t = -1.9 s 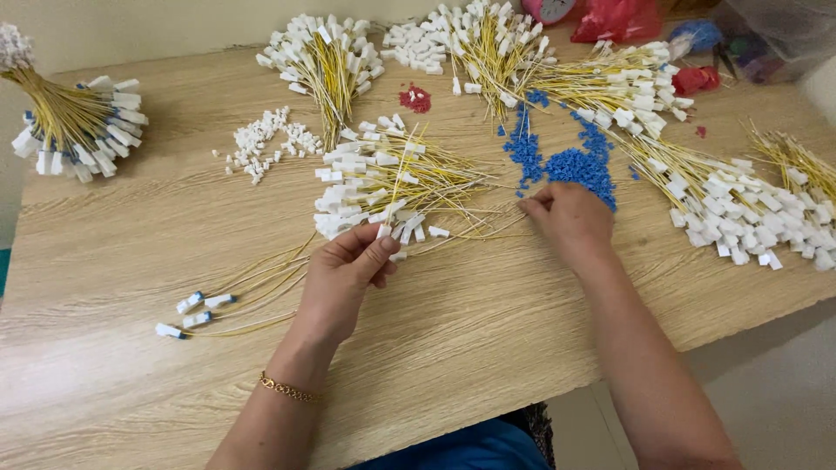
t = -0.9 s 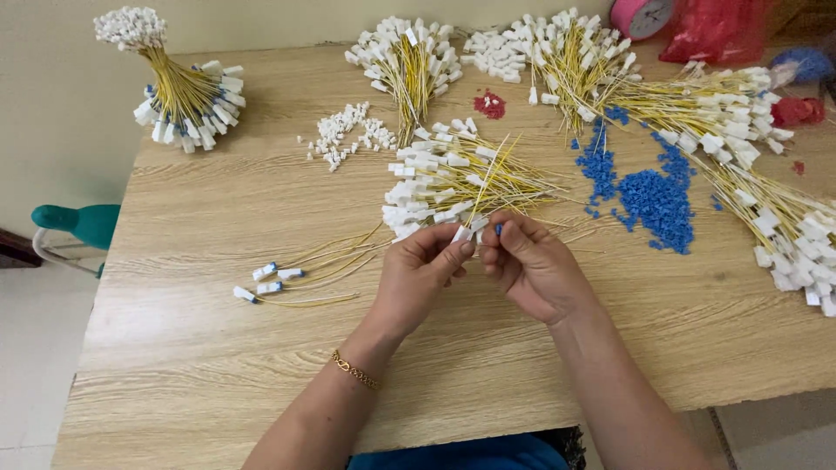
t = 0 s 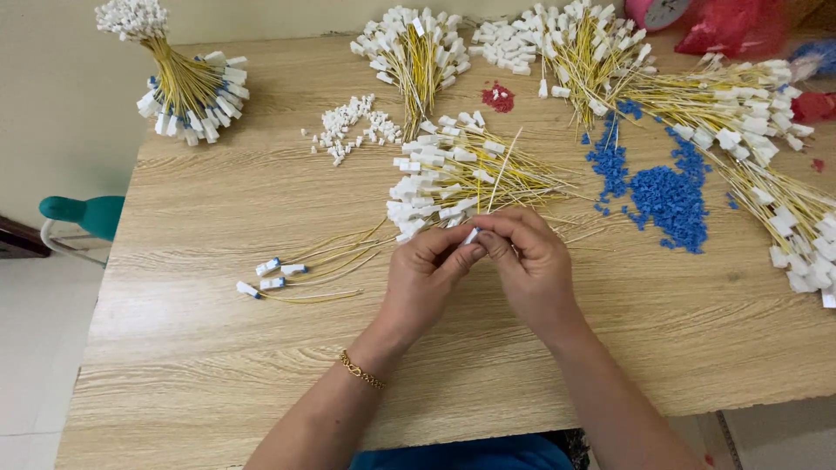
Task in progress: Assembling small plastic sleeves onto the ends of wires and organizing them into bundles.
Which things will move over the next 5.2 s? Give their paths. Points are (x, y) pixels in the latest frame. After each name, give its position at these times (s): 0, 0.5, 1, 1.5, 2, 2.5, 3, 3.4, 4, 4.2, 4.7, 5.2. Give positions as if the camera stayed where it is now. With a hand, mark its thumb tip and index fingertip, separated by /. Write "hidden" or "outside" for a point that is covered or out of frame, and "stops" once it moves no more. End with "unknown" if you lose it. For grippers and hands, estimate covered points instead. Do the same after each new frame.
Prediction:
yellow and white wire with white connector: (489, 206) (483, 205) (479, 217) (494, 211) (481, 215) (360, 222) (333, 241) (312, 255) (312, 255) (312, 255) (312, 255) hidden
yellow and white wire with white connector: hidden hidden hidden hidden hidden (489, 247) (489, 247) (511, 238) (518, 210) (525, 218) (510, 226) (402, 217)
small blue plastic sleeve: (478, 230) (475, 228) (471, 226) (478, 229) (471, 233) (358, 226) (323, 249) (299, 265) hidden hidden hidden hidden
small blue plastic sleeve: hidden hidden hidden hidden hidden hidden hidden hidden (541, 252) (531, 252) (504, 251) (389, 252)
left hand: (479, 249)/(478, 229) (468, 242)/(474, 228) (468, 242)/(472, 224) (479, 254)/(478, 232) (472, 243)/(478, 229) (352, 235)/(355, 219) (324, 261)/(321, 231) (498, 248)/(501, 238) (500, 248)/(501, 235) (503, 267)/(510, 246) (497, 266)/(503, 249) (382, 234)/(394, 221)
right hand: (484, 235)/(477, 222) (481, 239)/(470, 220) (478, 235)/(471, 220) (489, 232)/(486, 227) (482, 243)/(476, 231) (595, 209)/(596, 198) (602, 211)/(613, 214) (622, 209)/(623, 205) (540, 255)/(533, 245) (520, 255)/(515, 246) (510, 263)/(504, 244) (570, 217)/(571, 203)

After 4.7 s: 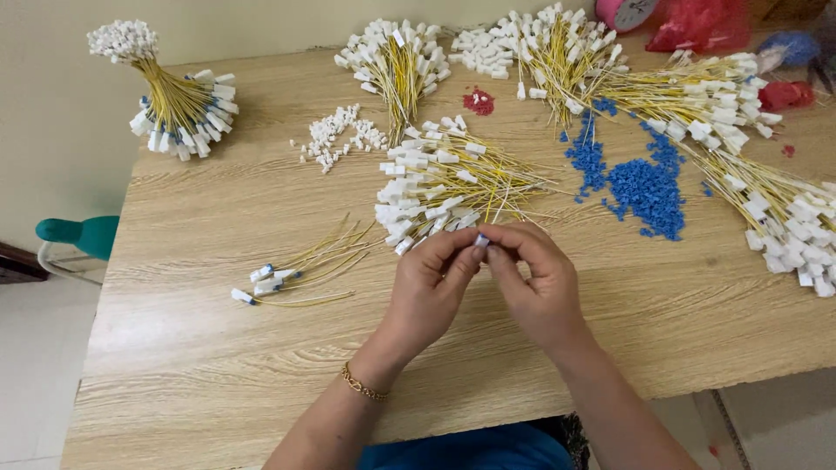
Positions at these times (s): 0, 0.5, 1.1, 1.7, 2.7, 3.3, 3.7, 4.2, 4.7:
yellow and white wire with white connector: (491, 217) (391, 213) (294, 247) stops
yellow and white wire with white connector: hidden hidden hidden (435, 228) (480, 219) (472, 218) (338, 212) (303, 231) (303, 231)
small blue plastic sleeve: (482, 236) (376, 245) (278, 252) (278, 252) (278, 252) (278, 252) hidden hidden hidden
small blue plastic sleeve: hidden hidden hidden hidden (474, 244) (463, 243) (326, 222) (303, 236) (279, 249)
left hand: (480, 254)/(485, 239) (369, 230)/(380, 217) (396, 256)/(401, 241) (442, 267)/(446, 263) (470, 263)/(475, 246) (462, 253)/(467, 237) (321, 228)/(327, 216) (346, 264)/(341, 247) (434, 262)/(427, 258)
right hand: (492, 251)/(485, 233) (550, 207)/(551, 194) (573, 202)/(585, 206) (570, 200)/(582, 200) (479, 254)/(477, 244) (471, 257)/(464, 242) (567, 203)/(574, 195) (580, 192)/(591, 197) (512, 256)/(512, 246)

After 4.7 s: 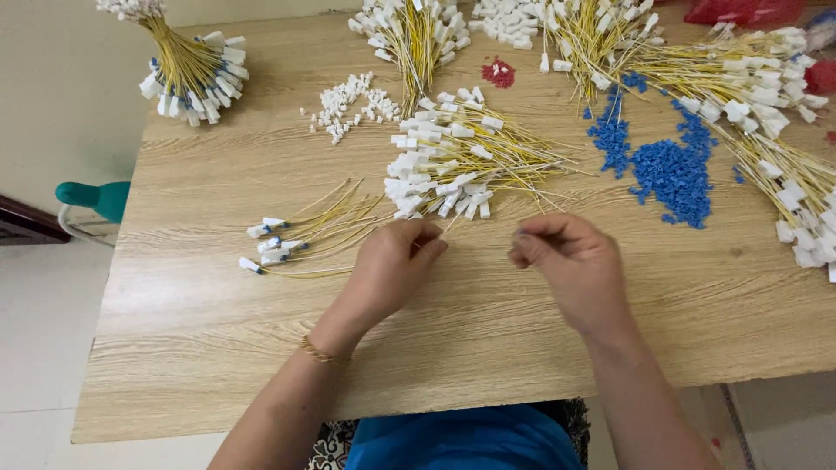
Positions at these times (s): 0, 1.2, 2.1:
yellow and white wire with white connector: (451, 225) (483, 212) (457, 230)
small blue plastic sleeve: (519, 234) (469, 239) (445, 241)
left hand: (443, 244)/(436, 240) (467, 261)/(474, 233) (436, 254)/(446, 230)
right hand: (524, 241)/(525, 230) (479, 246)/(472, 234) (472, 252)/(458, 237)

